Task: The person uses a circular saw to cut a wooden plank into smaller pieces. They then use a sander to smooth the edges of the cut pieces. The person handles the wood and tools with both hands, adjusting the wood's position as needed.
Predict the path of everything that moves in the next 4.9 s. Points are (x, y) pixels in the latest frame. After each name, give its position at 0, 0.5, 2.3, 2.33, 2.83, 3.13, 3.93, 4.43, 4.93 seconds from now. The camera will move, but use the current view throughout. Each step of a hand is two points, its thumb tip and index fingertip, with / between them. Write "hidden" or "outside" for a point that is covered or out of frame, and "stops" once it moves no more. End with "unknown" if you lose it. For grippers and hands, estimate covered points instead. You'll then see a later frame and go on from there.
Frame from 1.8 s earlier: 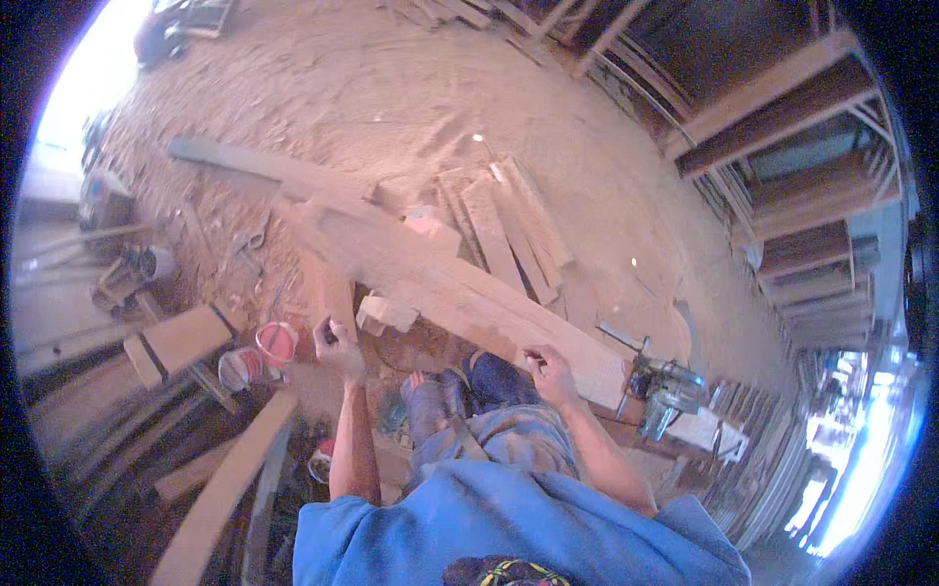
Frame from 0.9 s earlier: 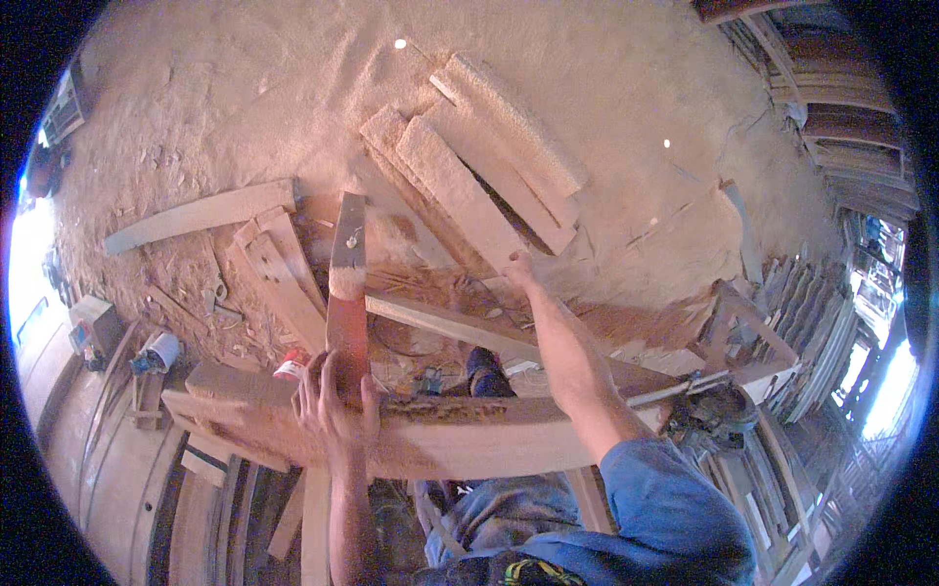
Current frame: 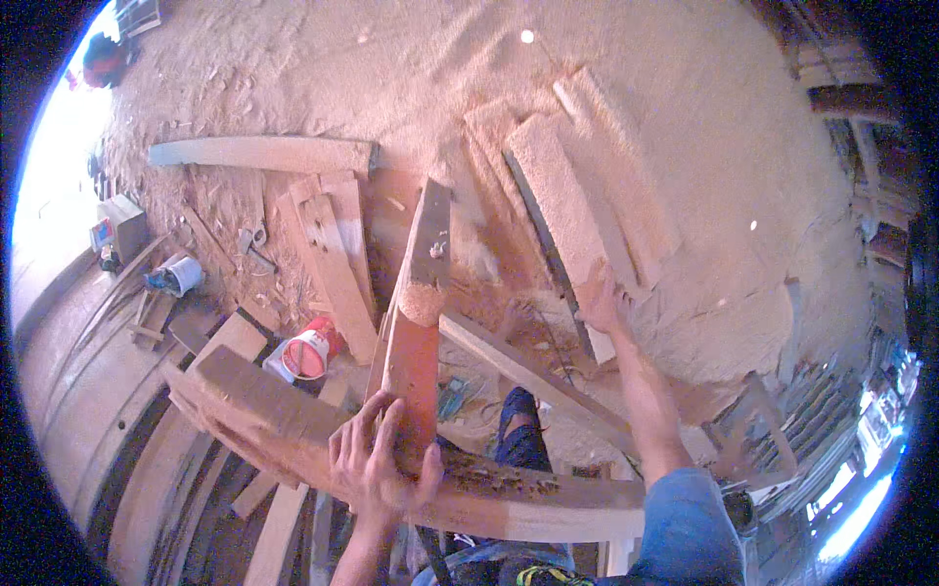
dark weathered wooden plank: (565, 223) (638, 312) (449, 558) (455, 560) outside outside (577, 231) (510, 204) (516, 197)
left hand: (431, 446)/(396, 406) (436, 423)/(401, 393) (542, 508)/(452, 519) (542, 510)/(452, 518) (552, 545)/(508, 523) (566, 527)/(493, 536) (553, 249)/(466, 216) (508, 229)/(457, 228) (575, 272)/(529, 255)
right hand: (573, 310)/(604, 258) (660, 312)/(631, 305) (734, 510)/(739, 498) (734, 513)/(737, 501) (730, 519)/(732, 508) (730, 526)/(730, 514) (727, 543)/(731, 529) (720, 559)/(728, 546) (723, 568)/(732, 555)

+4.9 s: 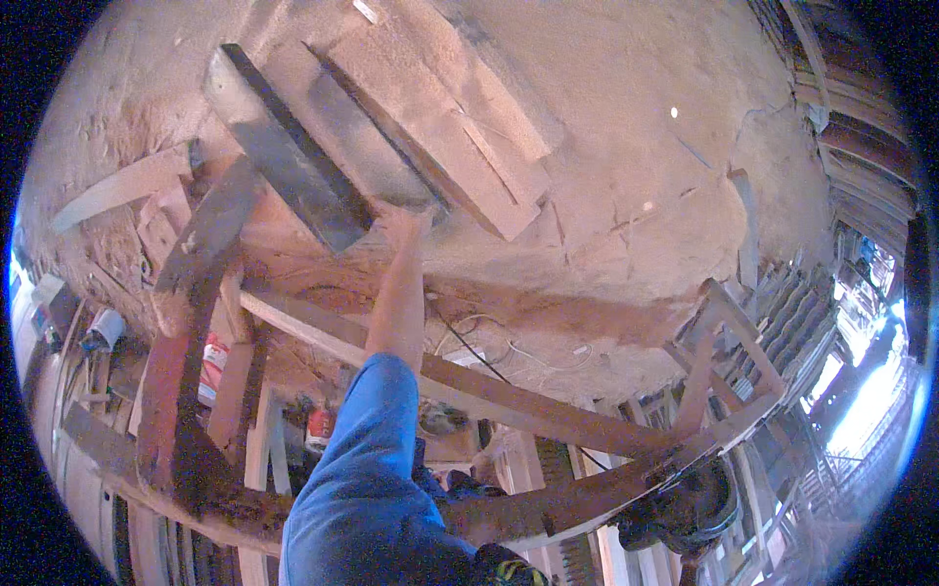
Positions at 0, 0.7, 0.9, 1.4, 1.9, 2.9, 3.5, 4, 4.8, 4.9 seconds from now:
black-faced wooden plank: (355, 135) (352, 131) (300, 138) hidden (349, 546) outside outside outside outside outside
hammer with dark handle: (748, 437) (748, 437) (748, 437) (748, 437) (748, 437) (748, 437) (727, 411) (725, 380) (677, 512) (630, 530)
left hand: (434, 205)/(376, 199) (419, 190)/(348, 202) (317, 131)/(330, 144) outside/(267, 580) (400, 516)/(400, 498) (360, 546)/(369, 520) (446, 527)/(448, 488) (455, 526)/(460, 485) outside outside
right hand: (701, 540)/(711, 521) (687, 529)/(700, 506) (688, 514)/(697, 491) (693, 477)/(695, 459) (674, 505)/(679, 478) (736, 457)/(736, 443) (733, 433)/(736, 430) (738, 403)/(741, 402) (666, 543)/(680, 525) (639, 555)/(650, 536)

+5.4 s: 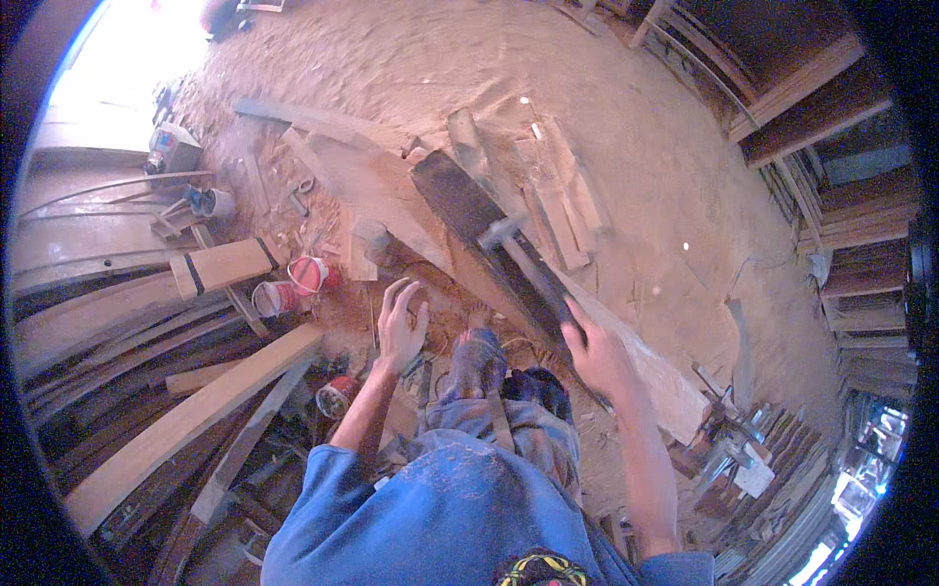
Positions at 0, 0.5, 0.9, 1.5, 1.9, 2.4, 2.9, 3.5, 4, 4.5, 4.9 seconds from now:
black-faced wooden plank: (506, 264) (506, 264) (540, 284) (524, 285) (508, 277) (519, 284) (509, 286) (516, 277) (516, 277) (514, 289) (509, 286)
hammer with dark handle: (536, 275) (524, 283) (629, 484) (634, 379) (449, 231) (588, 395) (650, 465) (540, 319) (506, 284) (615, 495) (609, 409)
left hand: (423, 303)/(416, 281) (466, 282)/(457, 236) (506, 300)/(550, 262) (478, 255)/(482, 230) (359, 277)/(354, 260) (521, 320)/(544, 277) (521, 324)/(559, 291) (392, 179)/(376, 167) (474, 268)/(476, 218) (503, 297)/(543, 265) (510, 269)/(521, 248)
right hand: (568, 326)/(571, 299) (552, 349)/(562, 327) (610, 519)/(622, 513) (636, 423)/(647, 409) (481, 271)/(488, 252) (597, 435)/(606, 421) (635, 500)/(639, 495) (566, 376)/(577, 360) (532, 348)/(545, 333) (583, 516)/(588, 512) (597, 454)/(604, 452)

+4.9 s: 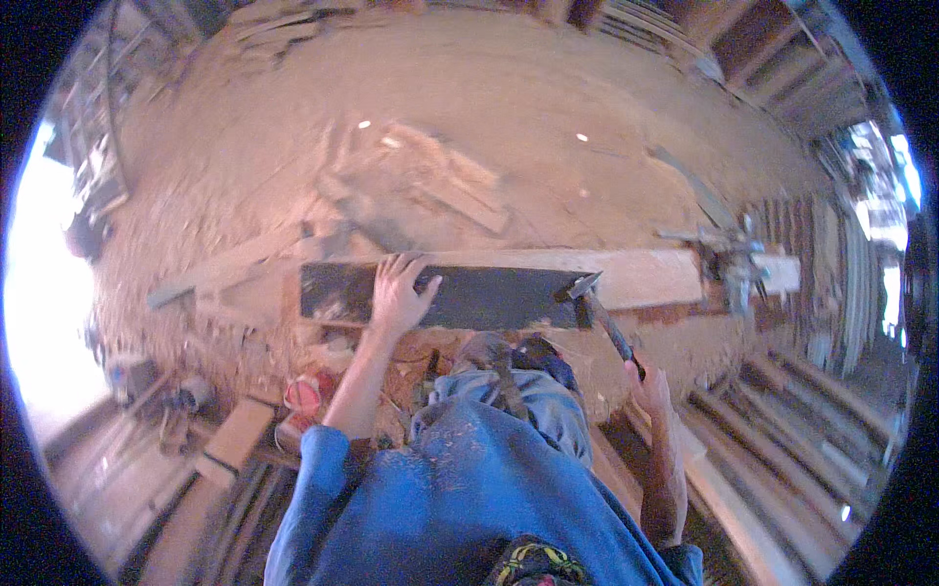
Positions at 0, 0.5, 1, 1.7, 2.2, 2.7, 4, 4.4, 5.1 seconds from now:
black-faced wooden plank: (446, 296) (430, 285) (430, 285) (430, 285) (430, 285) (430, 285) (430, 285) (430, 285) (413, 308)
hammer with dark handle: (607, 322) (329, 324) (515, 317) (509, 468) (461, 497) (456, 484) (482, 487) stops
teal electric hand planer (sander): (428, 400) (428, 400) (428, 400) (428, 400) (428, 400) (426, 400) (509, 400) (543, 403) (651, 247)
left hand: (434, 285)/(428, 262) (406, 378)/(396, 370) (521, 452)/(520, 455) (559, 458)/(554, 456) (482, 465)/(484, 471) (487, 467)/(486, 473) (503, 454)/(499, 454) (496, 404)/(487, 397) (526, 351)/(487, 387)
right hand: (627, 365)/(633, 357) (406, 303)/(406, 280) (563, 276)/(554, 254) (553, 405)/(543, 396) (516, 437)/(506, 429) (446, 386)/(429, 379) (526, 419)/(517, 401) (602, 416)/(580, 397) (669, 265)/(667, 251)

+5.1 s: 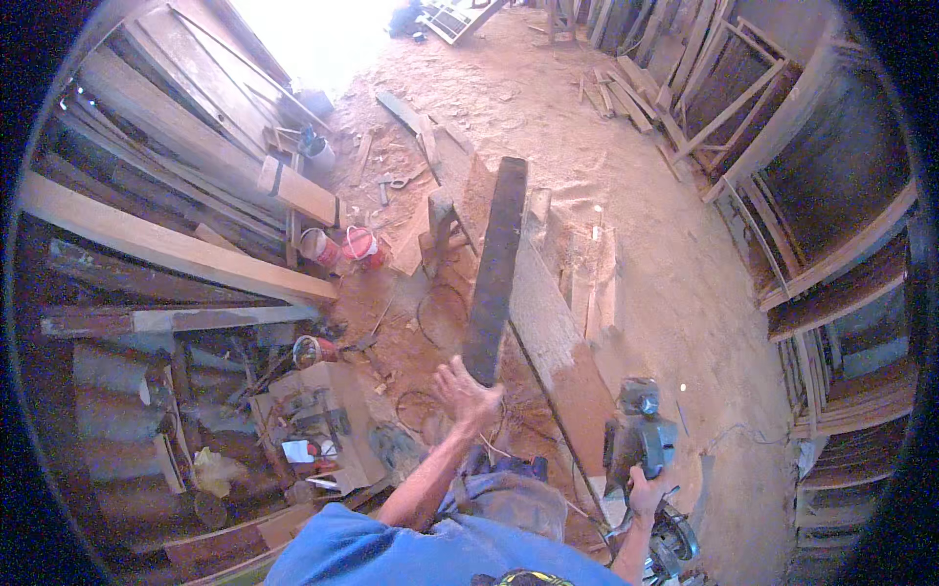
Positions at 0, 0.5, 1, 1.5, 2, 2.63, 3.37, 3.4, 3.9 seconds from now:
black-faced wooden plank: (496, 271) (526, 291) (529, 279) (497, 269) (492, 234) (499, 227) (502, 264) (497, 259) (496, 249)
teal electric hand planer (sander): (641, 437) (614, 431) (612, 432) (609, 429) (609, 426) (611, 427) (609, 426) (609, 426) (605, 392)
left hand: (499, 378)/(454, 357) (489, 353)/(444, 319) (513, 377)/(466, 327) (476, 337)/(514, 324) (444, 253)/(492, 212) (451, 245)/(493, 205) (507, 313)/(513, 311) (504, 308)/(509, 305) (509, 303)/(502, 301)
right hand: (635, 467)/(645, 458) (612, 452)/(622, 433) (611, 451)/(622, 432) (608, 450)/(619, 429) (613, 447)/(619, 440) (613, 447)/(617, 440) (613, 449)/(621, 448) (613, 449)/(620, 449) (602, 425)/(619, 411)

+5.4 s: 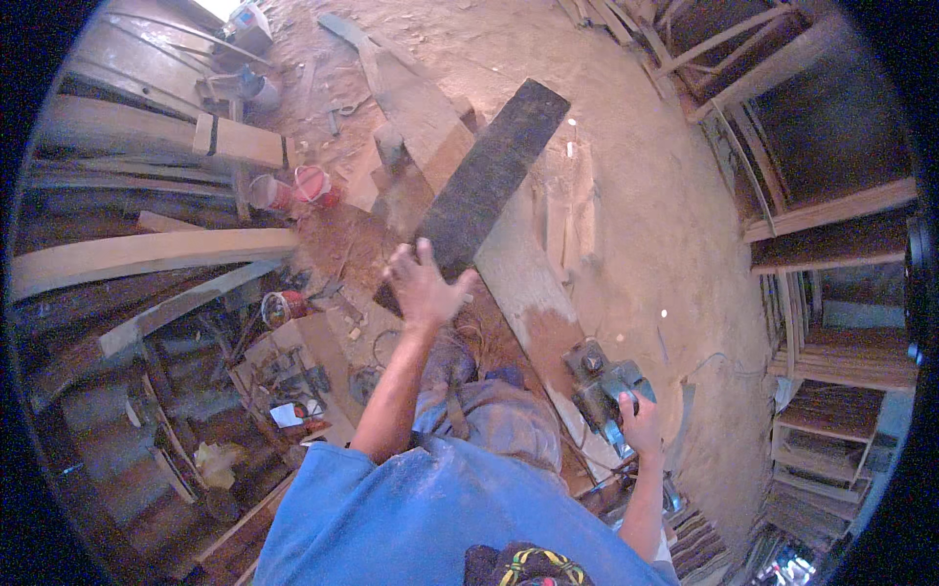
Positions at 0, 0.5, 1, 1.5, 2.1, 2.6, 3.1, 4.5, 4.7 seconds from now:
black-faced wooden plank: (477, 193) (473, 201) (441, 214) (452, 173) (431, 150) (455, 193) stops
teal electric hand planer (sander): (609, 391) (606, 387) (608, 389) (592, 369) (592, 364) (593, 372) (602, 366) (494, 182) (455, 132)
left hand: (463, 280)/(418, 239) (409, 259)/(406, 261) (445, 291)/(451, 292) (395, 214)/(462, 204) (359, 183)/(424, 162) (444, 239)/(475, 226) (487, 266)/(477, 259) (474, 256)/(453, 238) (473, 262)/(457, 246)
right hand: (621, 395)/(622, 399) (622, 393)/(621, 399) (625, 391)/(625, 399) (614, 376)/(610, 377) (615, 375)/(611, 375) (608, 387)/(607, 387) (598, 395)/(610, 381) (529, 184)/(534, 173) (479, 118)/(489, 113)

